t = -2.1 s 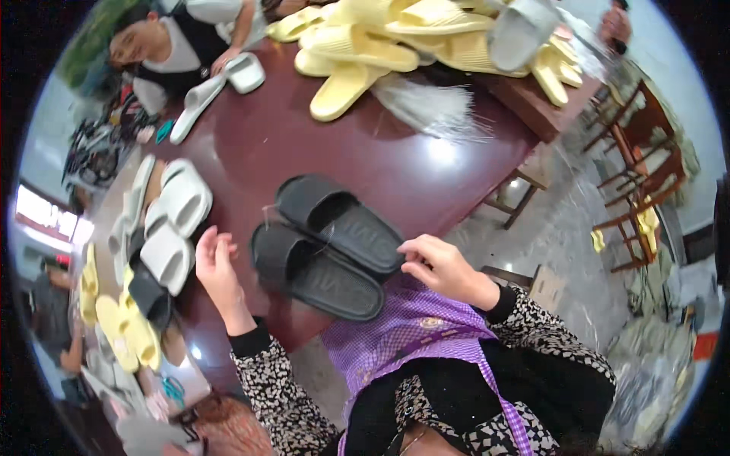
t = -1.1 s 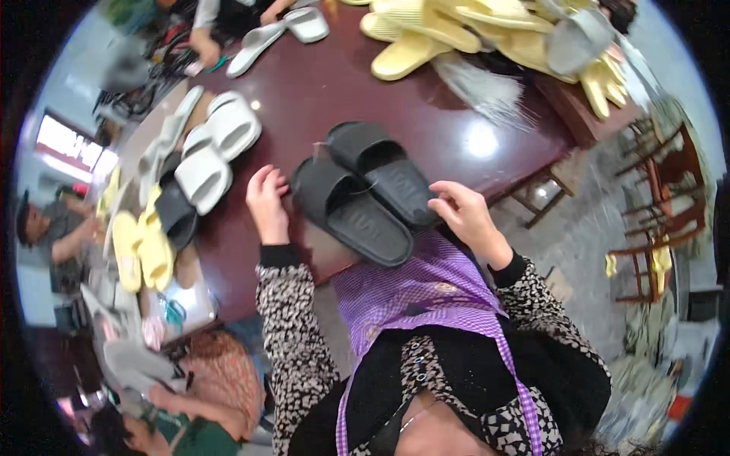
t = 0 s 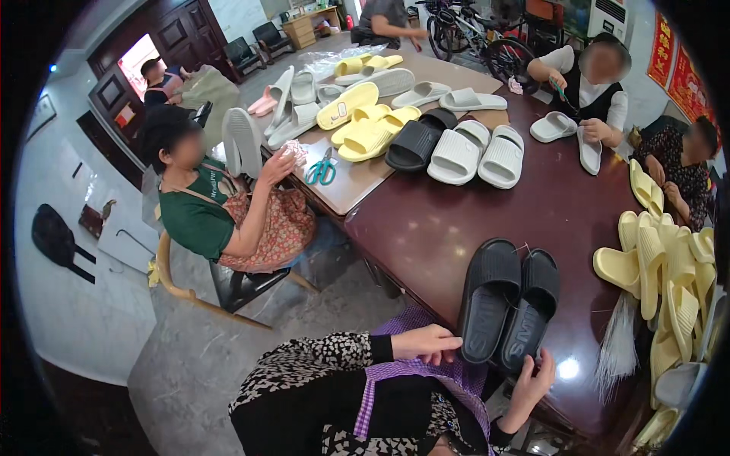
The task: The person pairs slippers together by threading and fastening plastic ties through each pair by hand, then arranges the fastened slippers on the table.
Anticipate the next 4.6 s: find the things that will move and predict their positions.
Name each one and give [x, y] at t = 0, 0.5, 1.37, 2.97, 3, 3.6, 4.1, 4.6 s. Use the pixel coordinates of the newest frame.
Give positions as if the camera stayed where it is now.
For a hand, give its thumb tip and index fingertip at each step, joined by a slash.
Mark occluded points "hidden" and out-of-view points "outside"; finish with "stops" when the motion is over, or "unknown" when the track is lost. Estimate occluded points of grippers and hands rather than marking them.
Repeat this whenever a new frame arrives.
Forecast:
tied pair of black slippers: [510, 304] [507, 307] [513, 282] hidden hidden hidden hidden hidden
left hand: [459, 340]/[453, 353] [470, 348]/[463, 356] [497, 334]/[497, 338] [481, 312]/[488, 307] [480, 313]/[487, 308] [487, 319]/[492, 316] [453, 244]/[458, 239] [400, 208]/[387, 183]
right hand: [530, 361]/[545, 352] [522, 360]/[543, 344] [524, 351]/[548, 336] unknown

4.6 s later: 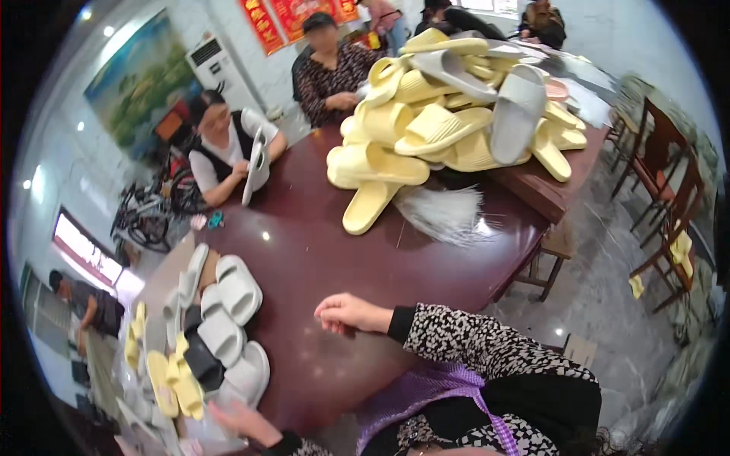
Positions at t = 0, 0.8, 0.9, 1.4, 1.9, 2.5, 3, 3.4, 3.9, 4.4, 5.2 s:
light grey ribbed slipper (left foot): [232, 399] [228, 390] [227, 397] [248, 393] [265, 363] [263, 354] [272, 369] [320, 345] [295, 305] [301, 307] [307, 314]
light grey ribbed slipper (right foot): [250, 369] [249, 361] [247, 367] [287, 356] [312, 324] [314, 309] [332, 273] [365, 285] [342, 286] stops
left hand: [227, 400]/[210, 399] [220, 404]/[204, 411] [221, 407]/[206, 414] [247, 400]/[228, 403] [268, 372]/[242, 376] [265, 363]/[236, 371] [268, 381]/[235, 386] [307, 353]/[276, 332] [310, 342]/[288, 329] [312, 345]/[295, 332] [307, 367]/[295, 357]
right hand: [322, 315]/[317, 318] [323, 307]/[319, 310] [319, 309]/[315, 312] [323, 309]/[319, 311] [321, 312]/[315, 309] [330, 294]/[324, 294] [356, 225]/[349, 227] [347, 220]/[342, 222] [381, 252]/[378, 248] [373, 274]/[369, 269] [479, 195]/[479, 192]

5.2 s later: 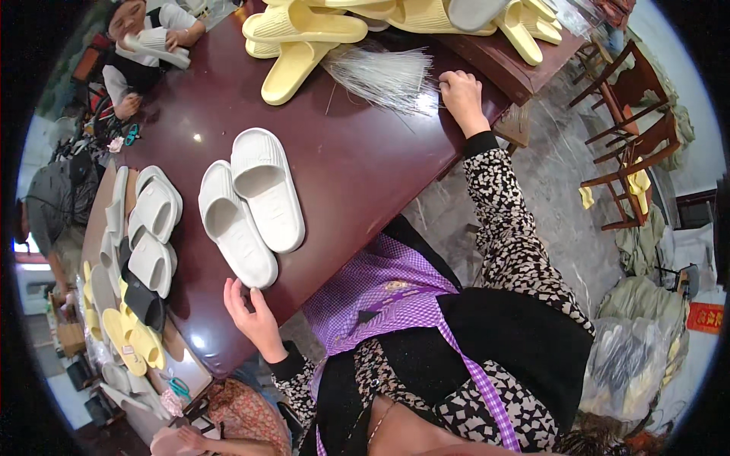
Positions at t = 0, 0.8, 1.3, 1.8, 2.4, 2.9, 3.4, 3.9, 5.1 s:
thin clear plastic tie: hidden [385, 169] [403, 236] [358, 230] [309, 278] [298, 260] [289, 192] [295, 166] [267, 137]
left hand: [250, 290]/[236, 280] [349, 240]/[346, 222] [386, 242]/[387, 232] [315, 271]/[311, 260] [287, 329]/[281, 334] [302, 303]/[299, 310] [294, 304]/[293, 312] [289, 323]/[290, 331] [273, 218]/[269, 224]
right hand: [445, 83]/[444, 79] [420, 211]/[417, 209] [429, 255]/[426, 254] [422, 205]/[422, 203] [333, 200]/[330, 200] [303, 202]/[293, 205] [315, 127]/[302, 128] [306, 134]/[296, 133] [279, 108]/[286, 104]

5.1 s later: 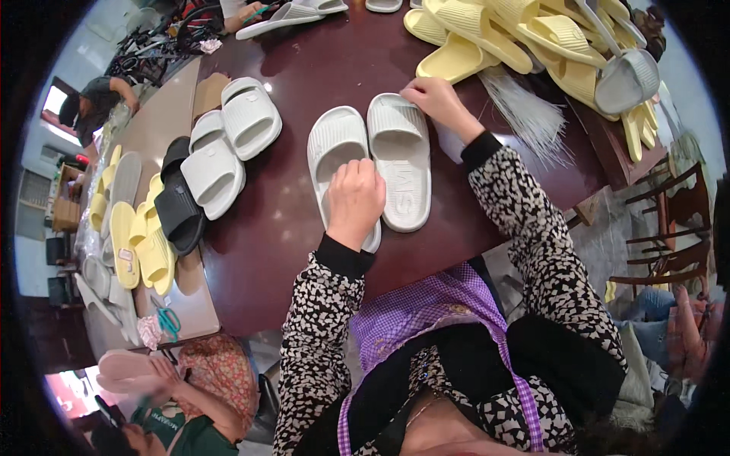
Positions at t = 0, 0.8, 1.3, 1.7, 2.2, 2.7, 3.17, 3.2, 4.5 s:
light grey ribbed slipper (left foot): [340, 154] [340, 154] [340, 154] [340, 154] [340, 154] [366, 242] [371, 233] [372, 233] [375, 224]
light grey ribbed slipper (right foot): [400, 161] [400, 161] [400, 161] [400, 161] [400, 161] [414, 215] stops
thin clear plastic tie: [394, 107] [343, 102] [345, 108] [337, 109] [353, 92] [341, 134] [352, 139] stops
left hand: [374, 173]/[370, 176] [369, 169]/[370, 164] [372, 166]/[371, 161] [372, 165]/[370, 161] [356, 155]/[354, 142] [331, 144]/[333, 137] [344, 144]/[346, 142] stops
right hand: [408, 90]/[410, 90] [350, 96]/[345, 95] [349, 106]/[346, 105] [341, 108]/[338, 108] [344, 92]/[339, 90] [337, 134]/[334, 132] [364, 142]/[360, 138] stops

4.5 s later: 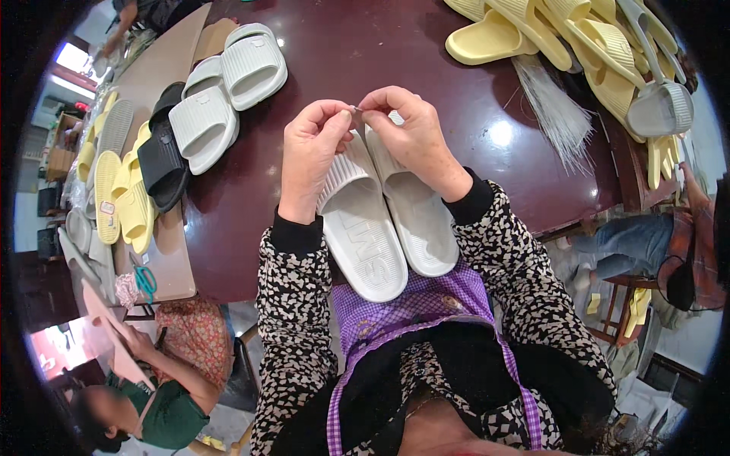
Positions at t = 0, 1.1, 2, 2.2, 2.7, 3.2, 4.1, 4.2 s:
light grey ribbed slipper (left foot): [362, 219] [359, 220] [359, 222] [355, 221] [349, 198] stops
light grey ribbed slipper (right foot): [416, 207] [417, 207] [418, 204] [415, 205] [400, 173] stops
thin clear plastic tie: [355, 108] [364, 120] [363, 115] [357, 113] [350, 108] [343, 104] stops
left hand: [347, 113]/[352, 112] [350, 124]/[355, 123] [348, 118]/[351, 117] [333, 118]/[338, 114] [289, 109]/[289, 101] [270, 105]/[272, 98] stops
right hand: [370, 114]/[366, 109] [373, 118]/[371, 106] [374, 115]/[373, 102] [374, 114]/[371, 102] [384, 102]/[383, 90] [642, 411]/[630, 393] unknown

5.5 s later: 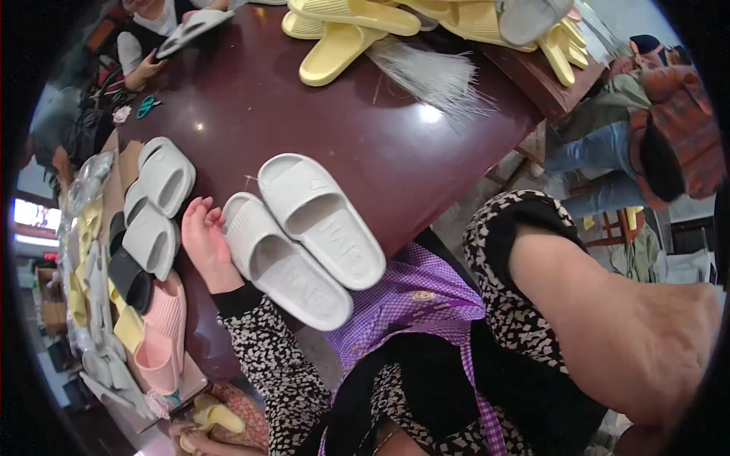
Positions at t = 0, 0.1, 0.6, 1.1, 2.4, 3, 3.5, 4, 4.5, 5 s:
light grey ribbed slipper (left foot): [283, 262] [283, 262] [283, 262] [285, 258] [512, 59] [496, 29] [496, 14] [494, 13] [488, 34] [488, 34]
light grey ribbed slipper (right foot): [321, 220] [321, 220] [321, 220] [316, 201] [561, 56] [555, 41] [551, 29] [550, 27] [543, 26] [526, 18]
right hand: [651, 396]/[639, 393] [645, 396]/[633, 393] [519, 332]/[493, 330] [305, 251]/[322, 238] [545, 59]/[547, 65] [527, 34]/[531, 39] [523, 15]/[527, 21] [525, 15]/[530, 19] [526, 35]/[531, 34] [517, 47]/[519, 43]

